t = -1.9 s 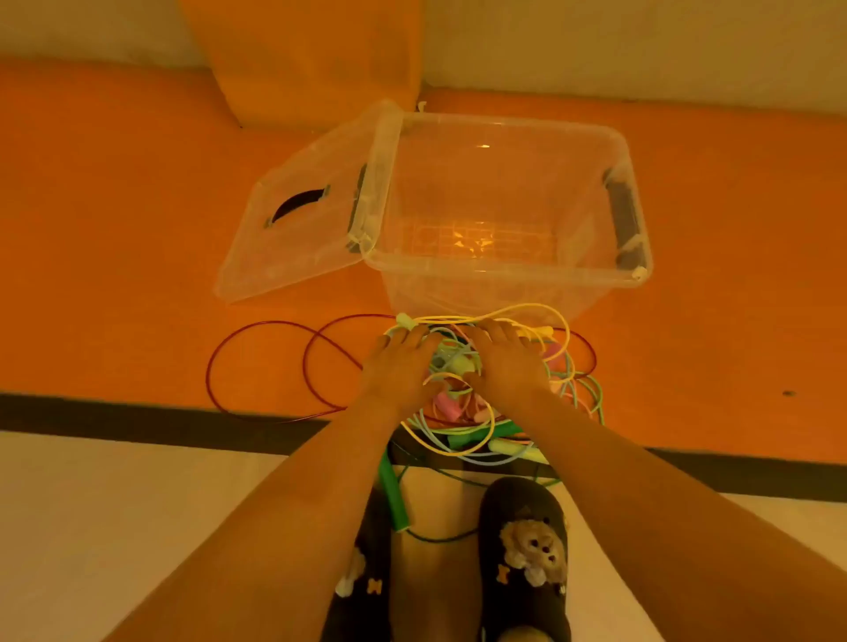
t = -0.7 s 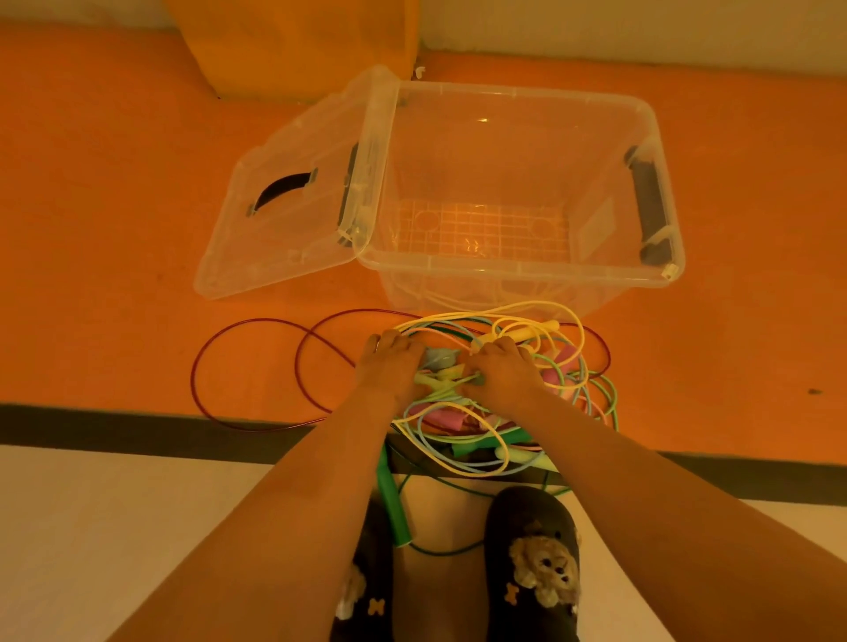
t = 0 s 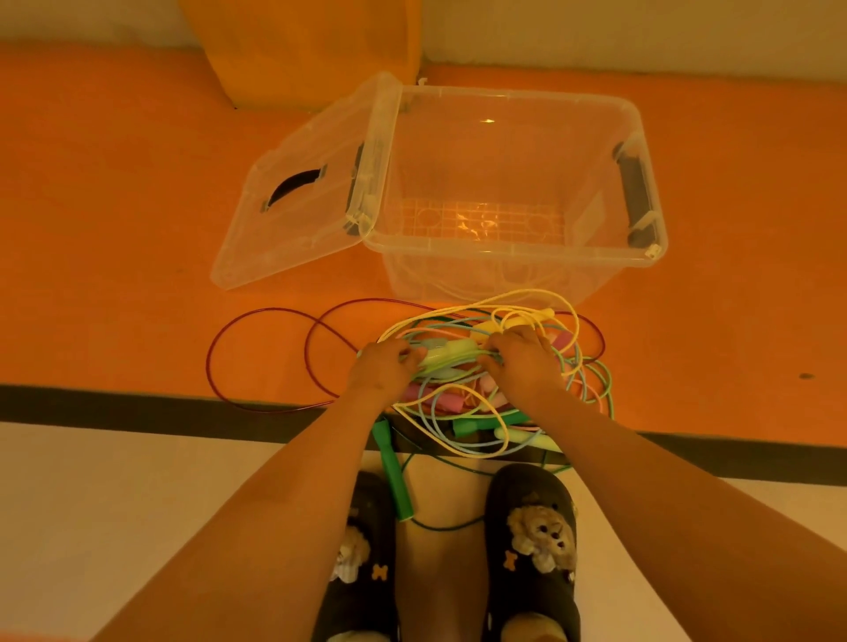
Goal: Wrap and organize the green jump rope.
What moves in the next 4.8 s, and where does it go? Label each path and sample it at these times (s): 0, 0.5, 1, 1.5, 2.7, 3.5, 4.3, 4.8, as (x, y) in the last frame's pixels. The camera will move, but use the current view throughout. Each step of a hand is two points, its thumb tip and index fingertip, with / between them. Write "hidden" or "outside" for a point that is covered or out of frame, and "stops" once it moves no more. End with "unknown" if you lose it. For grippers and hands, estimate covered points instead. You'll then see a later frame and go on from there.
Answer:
light green jump rope: (447, 356) (447, 322) (516, 21) hidden hidden hidden hidden hidden
tangled bunch of multicolored jump ropes: (470, 381) (472, 395) (520, 496) stops
left hand: (422, 345)/(413, 358) (445, 345)/(429, 342) (497, 143)/(498, 127) (737, 112)/(735, 81) outside unknown
right hand: (481, 350)/(485, 341) (498, 312)/(506, 319) (675, 19)/(654, 47) outside unknown

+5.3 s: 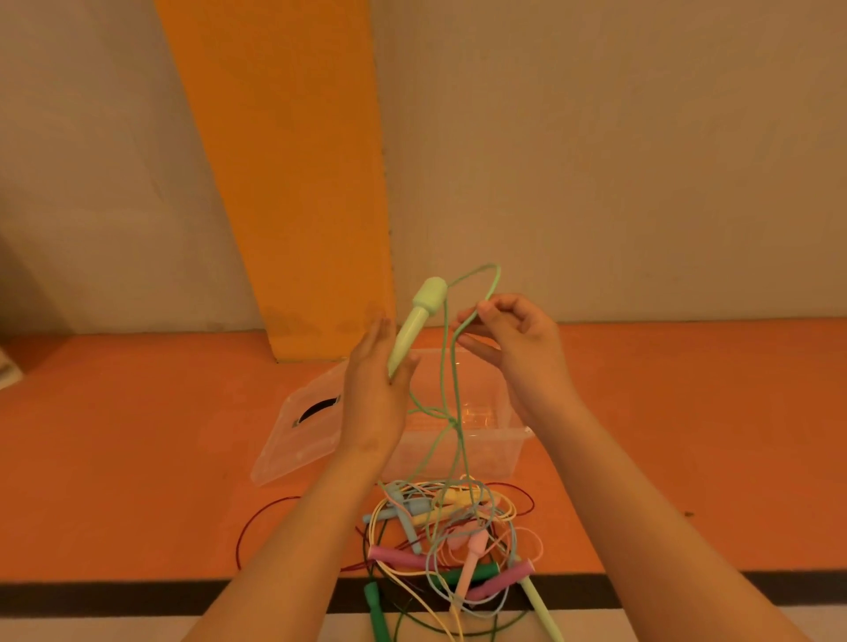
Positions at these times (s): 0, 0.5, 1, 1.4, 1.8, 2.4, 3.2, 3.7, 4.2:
light green jump rope: (414, 327) (430, 338) (411, 326) (420, 337) (424, 330) (403, 320) (405, 333) (425, 328) (427, 336)
left hand: (412, 349)/(389, 313) (452, 374)/(440, 354) (442, 360)/(425, 343) (450, 368)/(432, 352) (456, 368)/(437, 346) (435, 349)/(421, 332) (446, 366)/(423, 345) (470, 365)/(446, 346) (460, 378)/(441, 348)
right hand: (479, 304)/(480, 308) (492, 299)/(490, 305) (450, 397)/(442, 376) (465, 348)/(461, 355) (475, 333)/(463, 338) (443, 381)/(442, 375) (473, 325)/(466, 327) (468, 340)/(461, 338) (451, 350)/(446, 348)

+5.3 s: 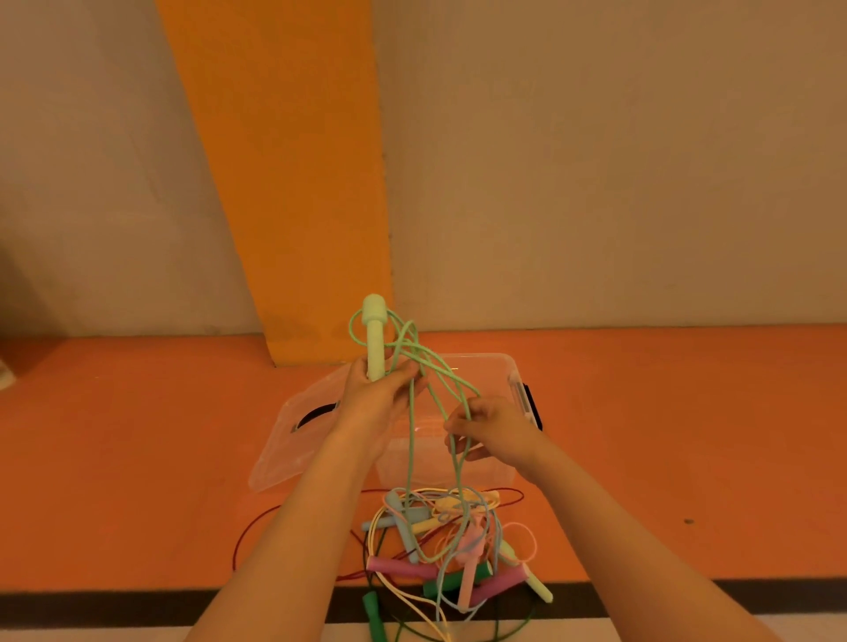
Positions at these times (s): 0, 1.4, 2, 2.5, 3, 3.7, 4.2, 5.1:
light green jump rope: (376, 340) (392, 335) (412, 349) (422, 346) (403, 321) (388, 324) (433, 362) (421, 351)
tangled bunch of multicolored jump ropes: (439, 553) (439, 553) (439, 553) (439, 553) (434, 533) (445, 520) (446, 511) (443, 545)
left hand: (417, 365)/(399, 350) (436, 367)/(418, 352) (446, 406)/(428, 364) (450, 395)/(431, 364) (447, 360)/(424, 335) (431, 363)/(402, 339) (460, 412)/(442, 377) (448, 375)/(440, 372)
right hand: (444, 424)/(449, 430) (441, 432)/(436, 429) (458, 365)/(451, 369) (465, 366)/(459, 363) (439, 458)/(443, 433) (450, 402)/(457, 424) (485, 348)/(468, 363) (472, 351)/(460, 359)

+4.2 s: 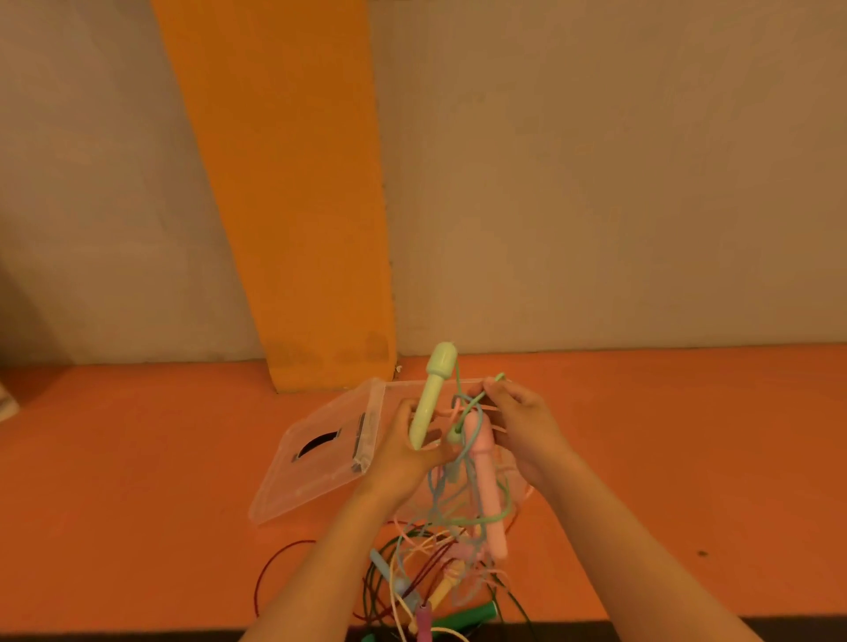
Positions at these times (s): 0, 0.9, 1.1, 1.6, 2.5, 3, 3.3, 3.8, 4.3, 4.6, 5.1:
light green jump rope: (431, 394) (419, 384) (431, 381) (450, 404) (447, 394) (461, 375) (449, 400) (435, 396) (422, 392) stops
tangled bunch of multicolored jump ropes: (445, 553) (440, 590) stops
left hand: (460, 446)/(440, 409) (447, 408)/(438, 405) (439, 397)/(445, 395) (476, 444)/(462, 415) (440, 395)/(454, 398) (481, 410)/(489, 401) (472, 409)/(478, 402) (456, 393)/(470, 398) (458, 402)/(444, 387) (462, 405)/(451, 386) (463, 431)/(475, 415)
right hand: (483, 380)/(467, 395) (470, 384)/(459, 391) (484, 368)/(476, 360) (491, 360)/(508, 327) (463, 374)/(480, 338) (460, 363)/(465, 356) (445, 370)/(458, 336) (451, 389)/(462, 333) (466, 369)/(442, 384) (438, 394)/(430, 377) (426, 402)/(421, 387)

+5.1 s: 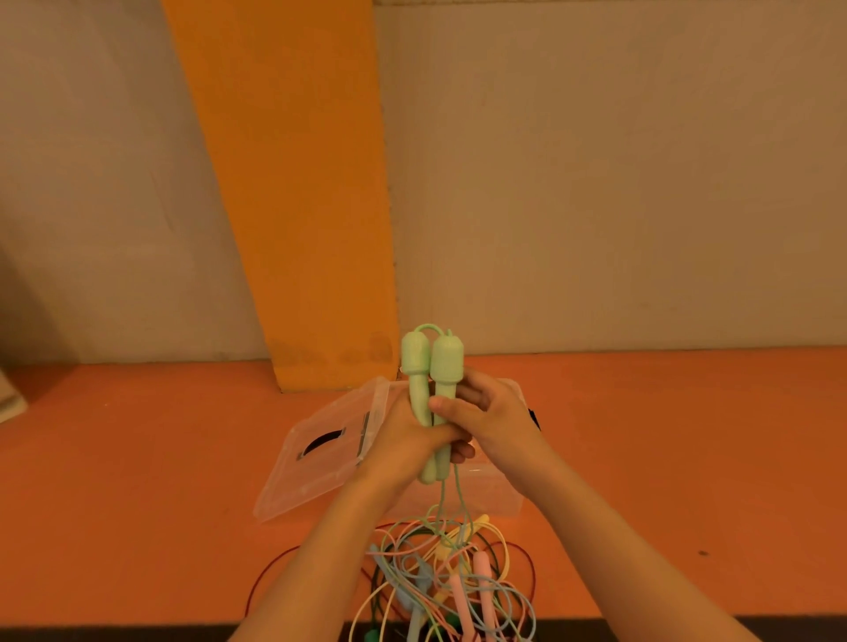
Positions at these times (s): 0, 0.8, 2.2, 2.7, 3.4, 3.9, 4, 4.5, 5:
light green jump rope: (431, 393) (461, 369) (378, 359) (432, 366) (398, 356) (421, 374) (429, 375) (423, 369) (419, 357)
left hand: (469, 426)/(481, 410) (470, 399)/(474, 401) (403, 382)/(400, 377) (455, 408)/(448, 389) (431, 381)/(433, 381) (444, 411)/(443, 391) (451, 414)/(450, 396) (449, 402)/(442, 388) (442, 386)/(442, 376)
right hand: (433, 398)/(429, 383) (462, 367)/(464, 353) (468, 407)/(458, 404) (469, 348)/(466, 345) (422, 441)/(415, 422) (458, 374)/(456, 375) (461, 363)/(458, 364) (451, 408)/(448, 410) (427, 444)/(424, 442)

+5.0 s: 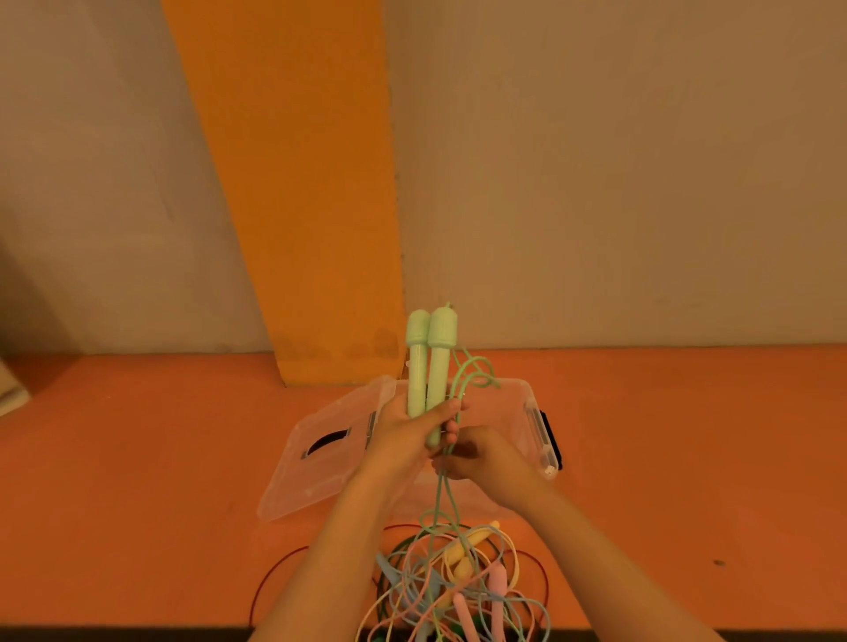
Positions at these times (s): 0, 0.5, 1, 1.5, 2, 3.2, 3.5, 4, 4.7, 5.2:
light green jump rope: (431, 371) (443, 389) (432, 367) (423, 351) (427, 359) (398, 351) (399, 355) (394, 367) (397, 366) (405, 387)
left hand: (457, 404)/(456, 393) (461, 427)/(460, 413) (455, 398)/(453, 384) (447, 374)/(447, 367) (448, 387)/(442, 373) (431, 369)/(421, 358) (431, 375)/(421, 363) (423, 386)/(416, 368) (424, 392)/(415, 372) (442, 420)/(428, 385)
right hand: (438, 463)/(436, 463) (479, 363)/(474, 364) (476, 377)/(472, 374) (443, 410)/(441, 404) (474, 364)/(467, 363) (485, 354)/(479, 362) (454, 402)/(444, 394) (497, 374)/(496, 372) (514, 370)/(505, 362) (527, 389)/(508, 382)

